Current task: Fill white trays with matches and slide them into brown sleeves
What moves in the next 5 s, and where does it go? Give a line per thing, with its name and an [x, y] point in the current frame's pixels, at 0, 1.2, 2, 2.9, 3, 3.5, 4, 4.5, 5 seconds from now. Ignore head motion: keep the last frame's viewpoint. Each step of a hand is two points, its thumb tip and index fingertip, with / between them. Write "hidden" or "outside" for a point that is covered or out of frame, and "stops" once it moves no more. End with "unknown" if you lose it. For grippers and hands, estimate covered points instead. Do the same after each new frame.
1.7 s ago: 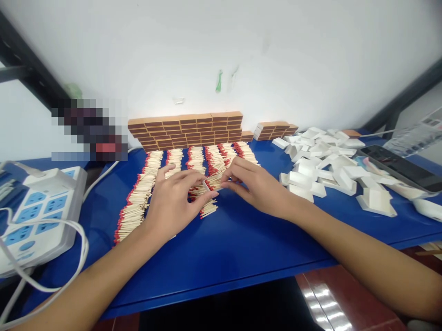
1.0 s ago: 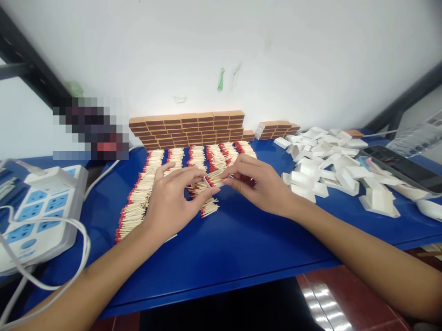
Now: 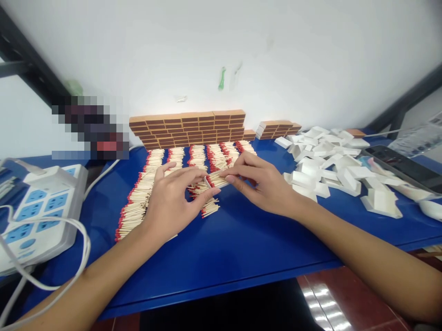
white matchbox tray: [218, 180] [206, 172] [207, 173] [207, 173] [208, 173] [208, 178] stops
left hand: [217, 189]/[209, 177] [206, 179]/[196, 172] [208, 179]/[198, 173] [208, 180]/[198, 173] [208, 181]/[198, 173] [210, 185]/[201, 177] [210, 184]/[201, 176] [209, 186]/[203, 181] [209, 186]/[202, 177]
right hand: [230, 178]/[220, 177] [233, 184]/[236, 187] [231, 189]/[235, 192] [231, 186]/[234, 189] stops

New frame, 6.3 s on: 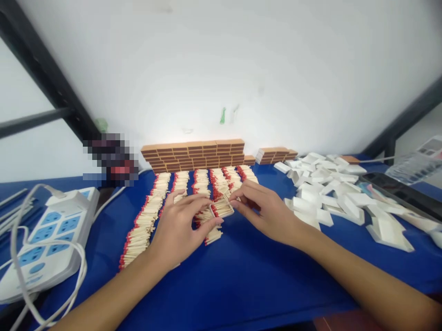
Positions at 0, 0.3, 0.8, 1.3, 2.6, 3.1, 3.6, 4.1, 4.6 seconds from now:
white matchbox tray: [221, 209] [206, 193] [207, 195] [208, 196] [214, 201] [213, 201] hidden hidden hidden
brown matchbox sleeve: [237, 143] [237, 143] [239, 141] [258, 151] [234, 196] [231, 194] [224, 227] [285, 143] [293, 146]
left hand: [220, 217]/[214, 205] [204, 200]/[197, 194] [205, 202]/[198, 194] [207, 203]/[199, 195] [212, 209]/[205, 196] [210, 208]/[206, 195] [228, 252]/[221, 215] [209, 209]/[211, 203] [206, 207]/[209, 203]
right hand: [234, 201]/[231, 204] [240, 178]/[241, 182] [236, 146]/[233, 142] [257, 149]/[258, 152] [238, 203]/[231, 189] [237, 204]/[231, 187] [231, 240]/[220, 214] [283, 152]/[284, 144] [292, 149]/[295, 144]

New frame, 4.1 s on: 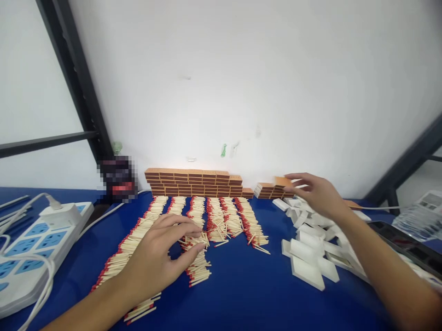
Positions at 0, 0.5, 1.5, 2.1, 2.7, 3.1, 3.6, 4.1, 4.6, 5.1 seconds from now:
brown matchbox sleeve: [283, 181] [293, 185] [294, 187] [290, 188] stops
brown matchbox sleeve: [247, 195] [247, 195] [247, 195] [247, 195] [247, 195] [247, 195] [248, 195] [249, 195] [249, 195] [257, 202]
left hand: [200, 242]/[202, 235] [197, 238]/[201, 235] [195, 239]/[201, 236] [195, 238]/[200, 233] [196, 241]/[201, 236] [197, 241]/[201, 236] [197, 242]/[201, 236] [197, 243]/[200, 237] [197, 244]/[199, 241] [197, 245]/[199, 245]
right hand: [281, 190]/[282, 182] [292, 188]/[295, 183] [287, 188]/[296, 183] [249, 195]/[249, 189] [258, 193]/[259, 192] [251, 190]/[255, 191] [251, 195]/[251, 193] [251, 190]/[248, 188] [248, 197]/[248, 195] [251, 193]/[250, 192]

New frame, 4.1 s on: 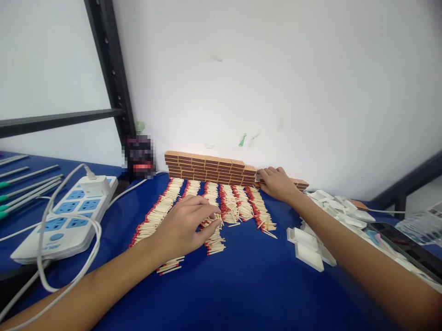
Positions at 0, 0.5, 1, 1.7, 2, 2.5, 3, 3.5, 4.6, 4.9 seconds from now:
brown matchbox sleeve: [259, 185] [260, 185] [267, 192] [281, 206] stops
white matchbox tray: hidden hidden hidden hidden hidden [317, 204] [272, 211] [246, 254] [237, 261] [238, 260]
white matchbox tray: hidden hidden hidden hidden hidden hidden [277, 216] [255, 259] [263, 260] [261, 227]
white matchbox tray: hidden hidden hidden hidden hidden hidden [280, 218] [259, 258] [278, 250] [259, 269]
left hand: [218, 219]/[221, 215] [217, 220]/[220, 218] [218, 221]/[220, 221] [219, 222]/[221, 225] [220, 222]/[221, 226] [220, 223]/[220, 227] [221, 224]/[221, 226] [245, 270]/[244, 243] [233, 273]/[226, 259] [233, 268]/[224, 259]
right hand: [262, 181]/[259, 178] [258, 187]/[258, 185] [262, 184]/[261, 182] [302, 197]/[309, 199] [306, 203]/[308, 204] [315, 197]/[315, 197] [266, 208]/[268, 212] [243, 248]/[246, 246] [272, 246]/[266, 245] [258, 221]/[255, 223]

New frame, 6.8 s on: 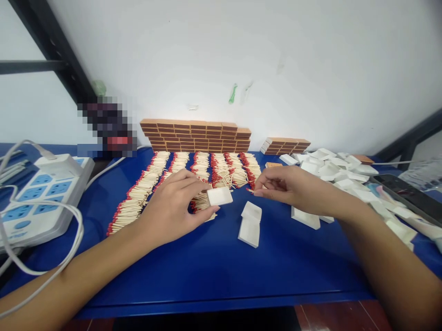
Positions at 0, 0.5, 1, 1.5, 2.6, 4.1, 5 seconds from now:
white matchbox tray: [220, 196] [222, 197] [205, 174] [207, 179] [204, 173] [217, 192] [205, 178]
red-tipped match: [253, 191] [231, 187] hidden hidden hidden hidden hidden
left hand: [216, 206]/[213, 192] [218, 205]/[215, 193] [206, 182]/[197, 173] [206, 186]/[199, 175] [204, 181]/[196, 171] [215, 200]/[209, 191] [206, 184]/[197, 178]
right hand: [253, 194]/[260, 198] [236, 190]/[236, 191] [232, 192]/[236, 195] [235, 192]/[238, 196] [228, 191]/[227, 192] [227, 189]/[228, 192] [232, 186]/[235, 190]

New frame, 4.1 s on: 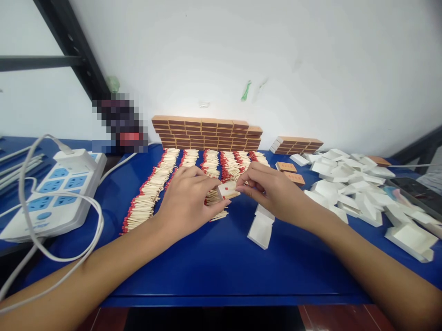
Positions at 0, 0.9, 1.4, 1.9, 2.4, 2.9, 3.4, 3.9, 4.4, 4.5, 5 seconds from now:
white matchbox tray: [229, 189] [217, 175] [218, 178] [220, 180] [221, 181] [221, 183] [229, 191] [221, 180] [223, 182] stops
left hand: [227, 198]/[220, 189] [218, 182]/[209, 175] [218, 185]/[208, 179] [219, 186]/[210, 179] [220, 188]/[211, 182] [220, 190]/[214, 183] [227, 198]/[221, 188] [221, 188]/[212, 177] [221, 190]/[214, 178] [221, 190]/[215, 178] [222, 194]/[216, 181]
right hand: [239, 187]/[240, 190] [243, 184]/[245, 188] [251, 188]/[257, 193] [252, 187]/[259, 194] [245, 190]/[255, 195] [251, 186]/[258, 192] [245, 182]/[244, 185] [260, 184]/[261, 187] [250, 190]/[252, 193] [252, 191]/[253, 191] [252, 186]/[255, 191]

